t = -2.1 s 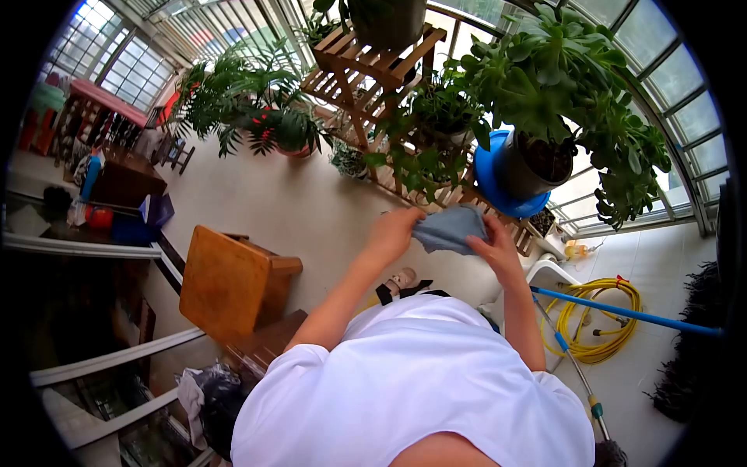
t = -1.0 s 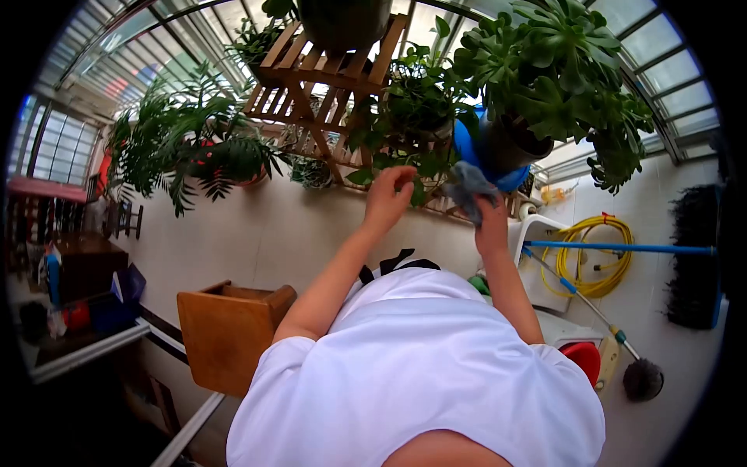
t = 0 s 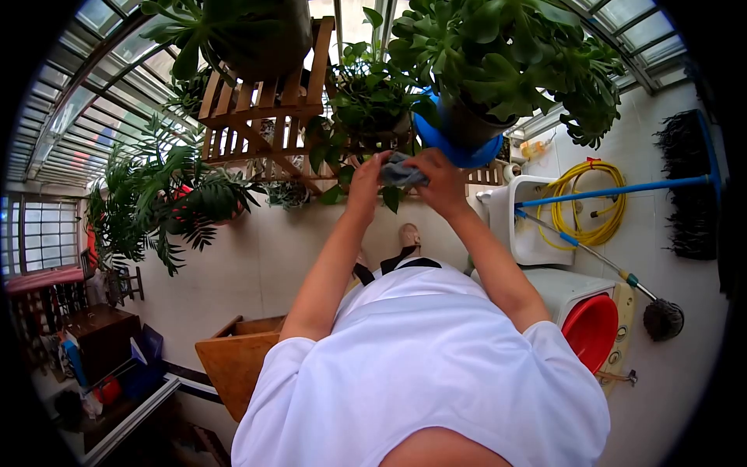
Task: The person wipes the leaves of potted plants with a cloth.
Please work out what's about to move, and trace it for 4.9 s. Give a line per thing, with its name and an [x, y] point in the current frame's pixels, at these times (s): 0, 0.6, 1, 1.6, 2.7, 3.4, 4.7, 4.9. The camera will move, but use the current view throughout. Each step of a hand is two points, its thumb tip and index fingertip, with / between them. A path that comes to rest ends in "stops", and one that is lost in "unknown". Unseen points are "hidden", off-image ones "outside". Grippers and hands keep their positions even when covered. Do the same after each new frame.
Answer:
blue-gray cloth: [400, 173] [399, 210] [451, 169] [413, 224] [337, 184] [357, 187] [336, 196] [361, 157]
left hand: [376, 154]/[392, 155] [368, 179]/[402, 188] [360, 191]/[376, 196] [357, 182]/[352, 180] [340, 199]/[345, 190] [312, 183]/[318, 177] [314, 160]/[328, 159] [326, 156]/[316, 146]
right hand: [412, 184]/[407, 166] [405, 223]/[402, 205] [444, 181]/[450, 165] [416, 228]/[415, 221] [351, 197]/[336, 176] [371, 198]/[359, 180] [355, 204]/[339, 188] [370, 172]/[362, 150]

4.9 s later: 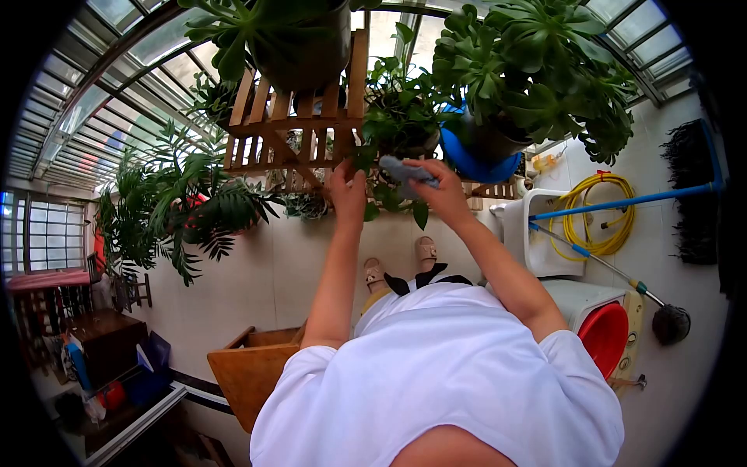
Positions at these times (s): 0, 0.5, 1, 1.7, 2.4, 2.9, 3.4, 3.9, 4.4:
blue-gray cloth: [403, 173] [414, 135] [382, 170] [456, 134] [497, 149] [494, 157] [455, 152] [453, 137] [496, 179]
left hand: [361, 170]/[350, 159] [365, 133]/[369, 130] [355, 153]/[377, 147] [419, 116]/[419, 114] [448, 129]/[456, 134] [441, 142]/[446, 139] [426, 133]/[447, 130] [434, 135]/[451, 133] [413, 135]/[423, 136]
right hand: [411, 187]/[404, 166] [419, 146]/[418, 125] [389, 187]/[380, 163] [452, 143]/[462, 124] [498, 158]/[499, 147] [491, 166]/[498, 148] [466, 176]/[452, 156] [464, 156]/[457, 133] [498, 192]/[499, 170]

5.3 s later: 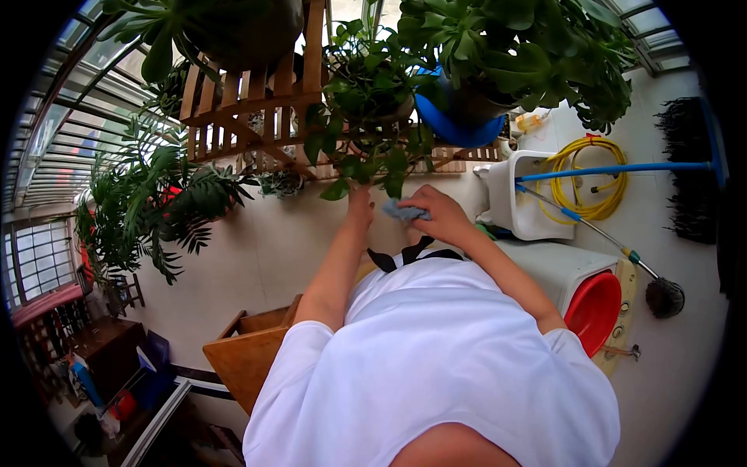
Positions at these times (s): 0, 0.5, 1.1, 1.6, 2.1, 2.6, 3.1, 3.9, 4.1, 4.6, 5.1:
blue-gray cloth: [403, 211] [425, 195] [386, 214] [384, 205] [382, 206] [378, 208] [380, 213] [383, 200] [391, 211] [376, 206] [377, 215]
left hand: [369, 177]/[356, 179] [378, 185]/[376, 183] [370, 200]/[369, 191] [363, 202]/[369, 191] [361, 206]/[367, 193] [353, 199]/[364, 190] [346, 194]/[361, 187] [355, 192]/[366, 182] [357, 198]/[365, 187] [365, 206]/[369, 192] [362, 211]/[364, 193]
right hand: [417, 217]/[406, 199] [427, 205]/[424, 192] [397, 222]/[385, 208] [406, 214]/[386, 206] [396, 216]/[385, 203] [392, 221]/[383, 209] [401, 219]/[386, 211] [398, 215]/[385, 202] [406, 222]/[391, 210] [392, 216]/[380, 205] [392, 228]/[378, 217]

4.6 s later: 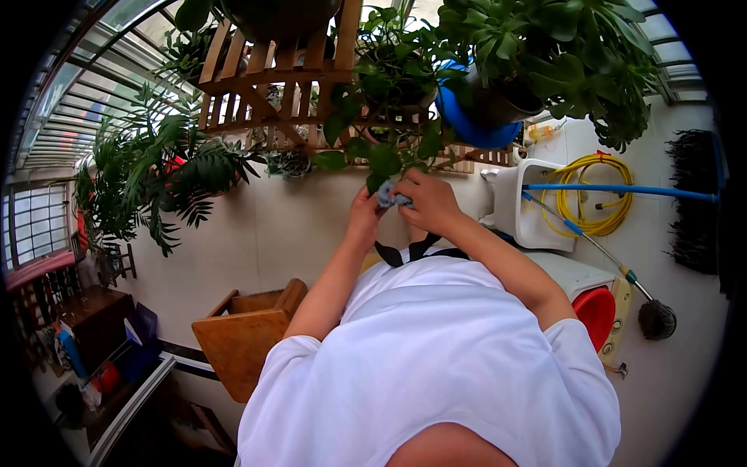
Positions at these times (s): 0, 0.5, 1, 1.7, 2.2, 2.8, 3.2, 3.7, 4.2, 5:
blue-gray cloth: [392, 194] [391, 203] [427, 215] [428, 192] [470, 182] [479, 160] [457, 159] [456, 149] [459, 151] [424, 210]
left hand: [378, 193]/[384, 180] [375, 198]/[379, 181] [377, 182]/[379, 178] [398, 164]/[419, 168] [406, 180]/[421, 180] [441, 164]/[437, 161] [438, 156]/[440, 152] [433, 150]/[434, 144] [423, 147]/[426, 140] [404, 183]/[408, 173]
right hand: [407, 206]/[396, 194] [404, 218]/[391, 206] [444, 225]/[424, 216] [438, 206]/[425, 188] [474, 194]/[469, 179] [481, 176]/[480, 156] [459, 182]/[454, 157] [462, 172]/[459, 146] [465, 176]/[460, 152] [436, 223]/[424, 208]

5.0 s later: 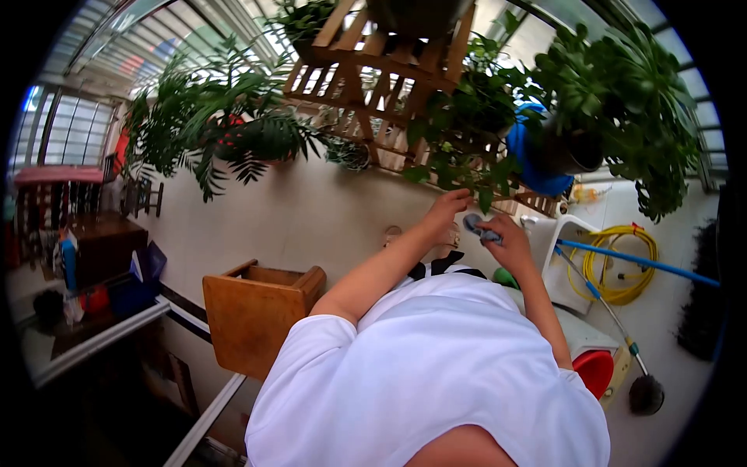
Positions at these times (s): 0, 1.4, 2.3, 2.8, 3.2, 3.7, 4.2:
blue-gray cloth: [480, 228] [223, 136] [213, 105] [195, 137] [167, 100] [155, 80] [186, 118]
left hand: [468, 199]/[472, 191] [223, 140]/[230, 132] [200, 126]/[214, 112] [193, 119]/[213, 106] [195, 118]/[211, 105] [202, 133]/[221, 126] [167, 132]/[192, 116]
right hand: [488, 242]/[480, 226] [228, 139]/[223, 140] [218, 106]/[215, 102] [198, 143]/[195, 136] [167, 101]/[167, 97] [153, 81]/[156, 75] [188, 122]/[188, 116]

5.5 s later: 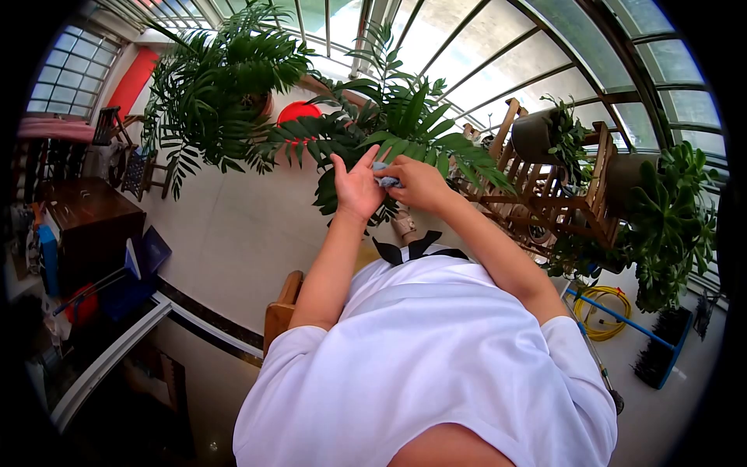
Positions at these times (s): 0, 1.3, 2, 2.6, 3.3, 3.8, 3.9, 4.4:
blue-gray cloth: [385, 175] [376, 182] [373, 212] [350, 195] [372, 189] [368, 214] [363, 223] [376, 224]
left hand: [329, 153]/[381, 144] [327, 159]/[376, 150] [295, 214]/[314, 218] [300, 202]/[330, 192] [316, 202]/[340, 200] [326, 211]/[349, 217] stops
right hand: [395, 188]/[383, 171] [385, 195]/[374, 177] [377, 223]/[368, 209] [349, 206]/[346, 188] [375, 199]/[365, 183] [372, 228]/[365, 210] [366, 233]/[359, 215] [373, 240]/[367, 220]

